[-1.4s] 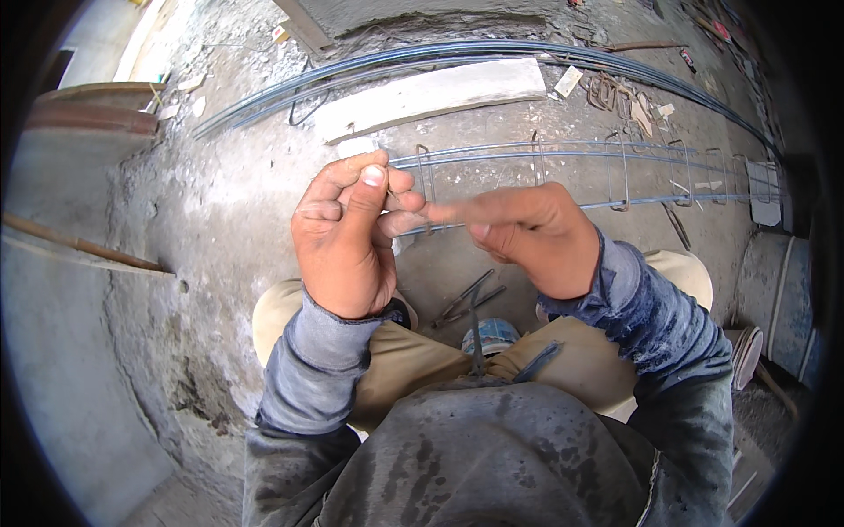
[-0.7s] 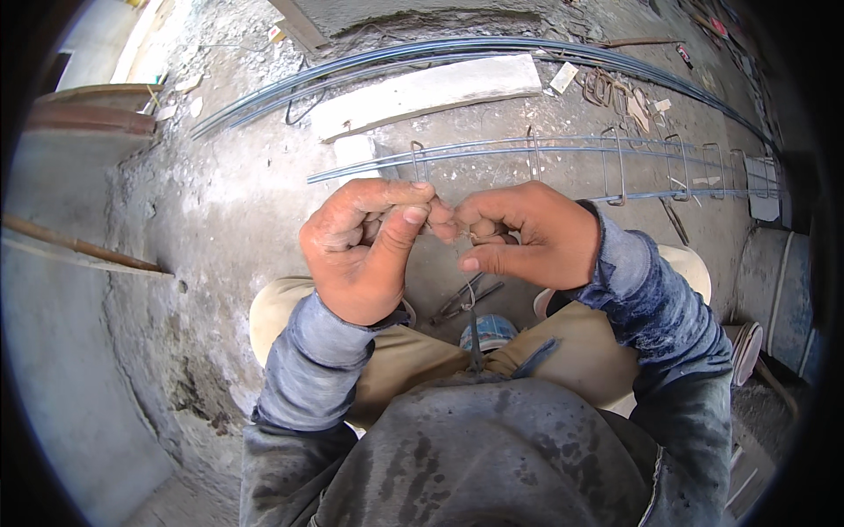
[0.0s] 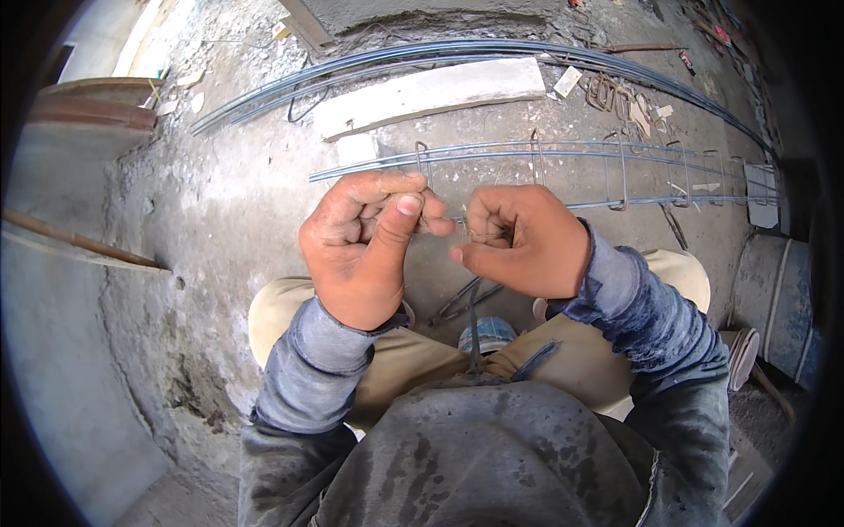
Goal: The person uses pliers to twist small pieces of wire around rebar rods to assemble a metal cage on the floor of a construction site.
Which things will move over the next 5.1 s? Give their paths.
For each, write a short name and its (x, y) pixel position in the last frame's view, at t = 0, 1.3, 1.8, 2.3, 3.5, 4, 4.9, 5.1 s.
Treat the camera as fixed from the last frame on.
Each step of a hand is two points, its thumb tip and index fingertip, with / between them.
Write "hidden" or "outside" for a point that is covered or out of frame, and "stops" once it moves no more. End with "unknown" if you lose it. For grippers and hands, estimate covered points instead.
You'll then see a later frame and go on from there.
short tie wire: (456, 223) (445, 211) (458, 218) (470, 190) (527, 173) (484, 177) (522, 102) (510, 108)
spare tie wire: (425, 207) (409, 200) (413, 208) (413, 204) (407, 197) (412, 153) (340, 144) (355, 182)
left hand: (411, 203)/(417, 183) (389, 179)/(395, 161) (392, 190)/(398, 167) (393, 167)/(407, 154) (425, 216)/(431, 173) (398, 155)/(419, 143) (332, 155)/(345, 149) (354, 183)/(354, 185)
right hand: (469, 251)/(474, 240) (496, 234)/(453, 211) (480, 221)/(473, 229) (499, 200)/(492, 188) (535, 171)/(532, 179) (499, 185)/(486, 193) (529, 134)/(508, 136) (530, 146)/(509, 144)

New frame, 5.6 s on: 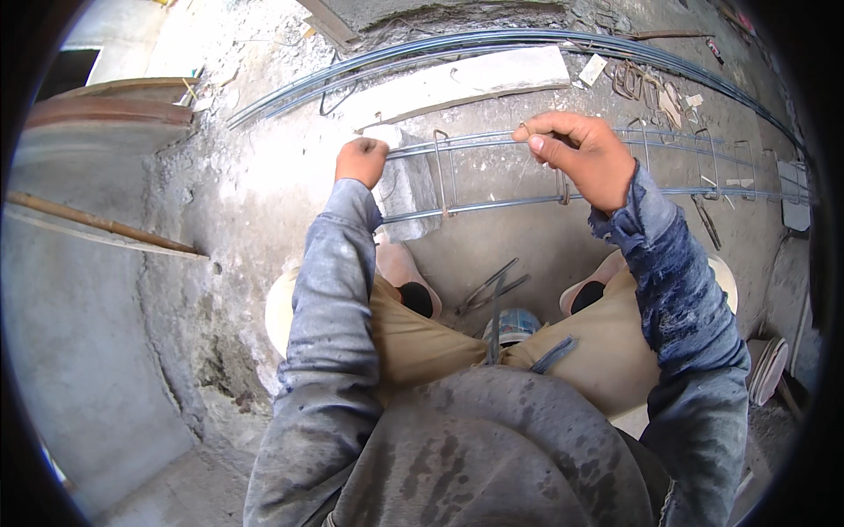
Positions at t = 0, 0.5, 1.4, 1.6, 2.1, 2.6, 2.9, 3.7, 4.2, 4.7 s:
short tie wire: (520, 129) (460, 137) (474, 146) (472, 148) (473, 143) (470, 142) (463, 166) (510, 242) (452, 279) (451, 285)
left hand: (384, 147)/(383, 150) (430, 110)/(453, 107) (448, 120)/(474, 112) (451, 125)/(473, 117) (442, 119)/(472, 118) (431, 121)/(459, 115) (426, 120)/(447, 113) (417, 164)/(418, 152) (425, 161)/(428, 148) (426, 153)/(428, 148)
right hand: (531, 142)/(516, 138) (493, 167)/(482, 168) (487, 174)/(483, 177) (486, 177)/(485, 178) (493, 170)/(496, 164) (490, 167)/(495, 162) (475, 186)/(474, 185) (535, 240)/(511, 239) (499, 287)/(478, 284) (491, 294)/(478, 290)

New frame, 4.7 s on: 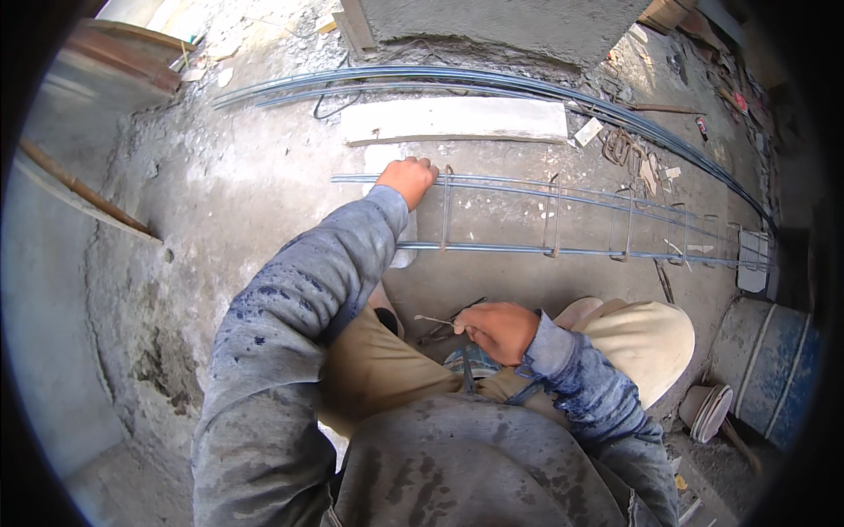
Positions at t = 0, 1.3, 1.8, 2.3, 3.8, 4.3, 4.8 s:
short tie wire: (437, 320) (441, 314) (441, 316) (433, 316) (544, 216) (515, 176) (509, 178)
steel rebar cage: (551, 219) (553, 217) (552, 218) (558, 220) (549, 225) (536, 215) (536, 211)
left hand: (421, 182)/(424, 177) (442, 173)/(441, 168) (444, 175)/(433, 170) (435, 176)/(428, 172) (417, 204)/(414, 199) (412, 204)/(412, 195) (422, 194)/(422, 192)
right hand: (476, 333)/(463, 327) (479, 328)/(466, 322) (481, 330)/(466, 324) (472, 330)/(459, 325) (535, 227)/(538, 224) (517, 185)/(519, 179) (510, 182)/(509, 180)

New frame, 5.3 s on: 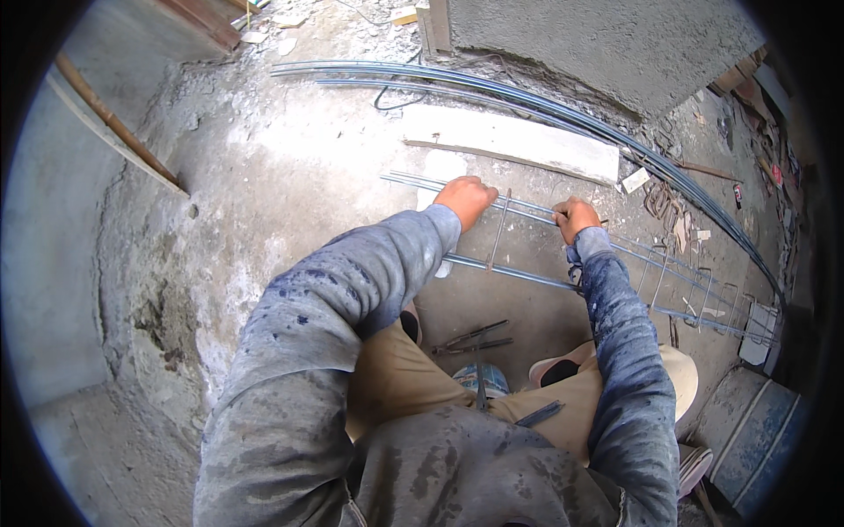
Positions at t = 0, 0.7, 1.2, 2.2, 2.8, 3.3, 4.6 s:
short tie wire: (558, 212) (558, 212) (550, 210) (504, 201) (507, 203) (536, 206) (510, 204)
steel rebar cage: (578, 250) (580, 251) (584, 256) (592, 259) stops
left hand: (479, 201)/(484, 199) (487, 200)/(492, 192) (487, 199)/(493, 184) (489, 201)/(492, 191) (485, 193)/(488, 191) (486, 191)/(493, 190) (490, 192)/(502, 187)
right hand: (555, 216)/(555, 213) (554, 215)/(555, 214) (549, 210)/(554, 213) (498, 205)/(511, 207) (507, 202)/(512, 209) (540, 209)/(536, 210) (514, 211)/(507, 214)

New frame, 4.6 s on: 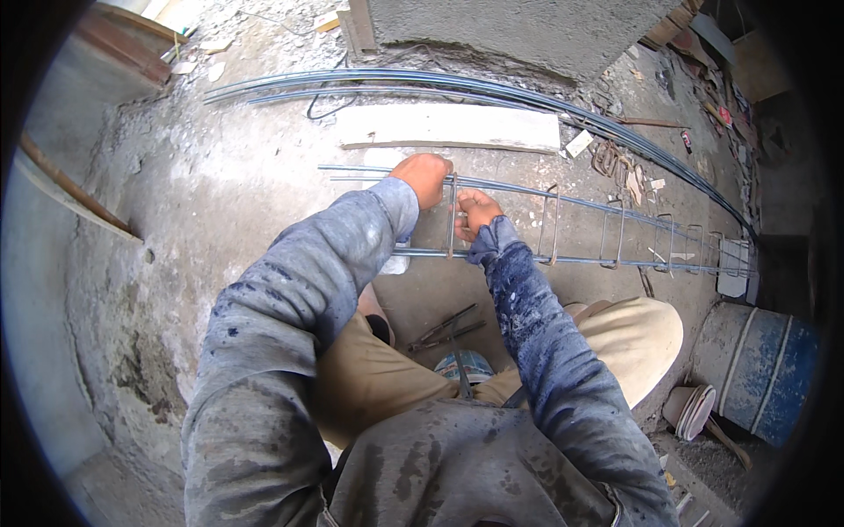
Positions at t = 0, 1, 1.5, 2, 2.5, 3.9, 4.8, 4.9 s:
left hand: (433, 181)/(444, 173) (443, 168)/(448, 166) (443, 170)/(448, 169) (463, 164)/(462, 160) (462, 171)/(457, 170) (441, 193)/(435, 194) (443, 171)/(434, 185) (441, 176)/(436, 187)
right hand: (461, 195)/(455, 199) (456, 186)/(452, 181) (454, 184)/(451, 182) (452, 185)/(449, 182) (448, 183)/(444, 186) stops

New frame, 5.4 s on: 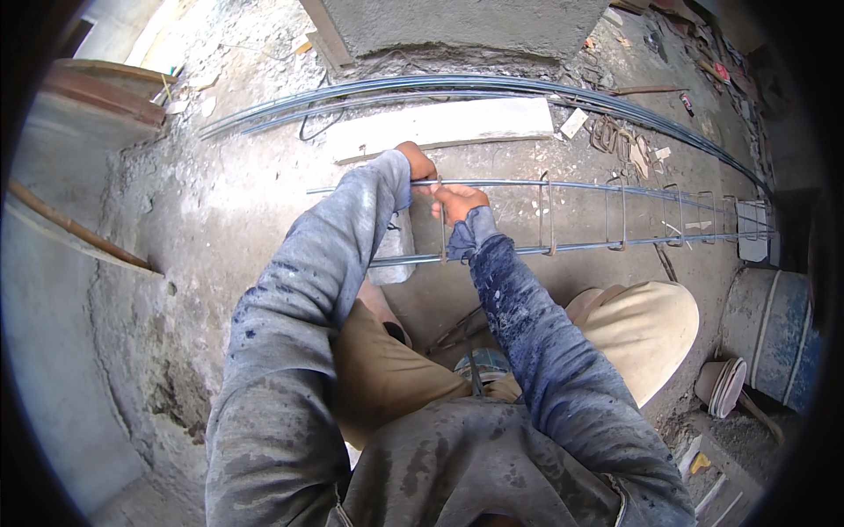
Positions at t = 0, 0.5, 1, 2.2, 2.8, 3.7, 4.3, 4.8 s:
short tie wire: (434, 186) (432, 184) (434, 184) (445, 183) (446, 179) (445, 175) stops
left hand: (421, 193)/(426, 187) (428, 186)/(419, 190) (422, 188)/(428, 185) (441, 166)/(427, 155) (439, 166)/(423, 155) (436, 167)/(422, 156) (435, 157)/(433, 139) (446, 159)/(448, 160)
right hand: (433, 188)/(433, 193) (432, 186)/(432, 191) (433, 187)/(433, 192) (439, 199)/(448, 198) (462, 190)/(465, 189) (447, 174)/(453, 170) (433, 178)/(447, 176) (441, 174)/(450, 172)

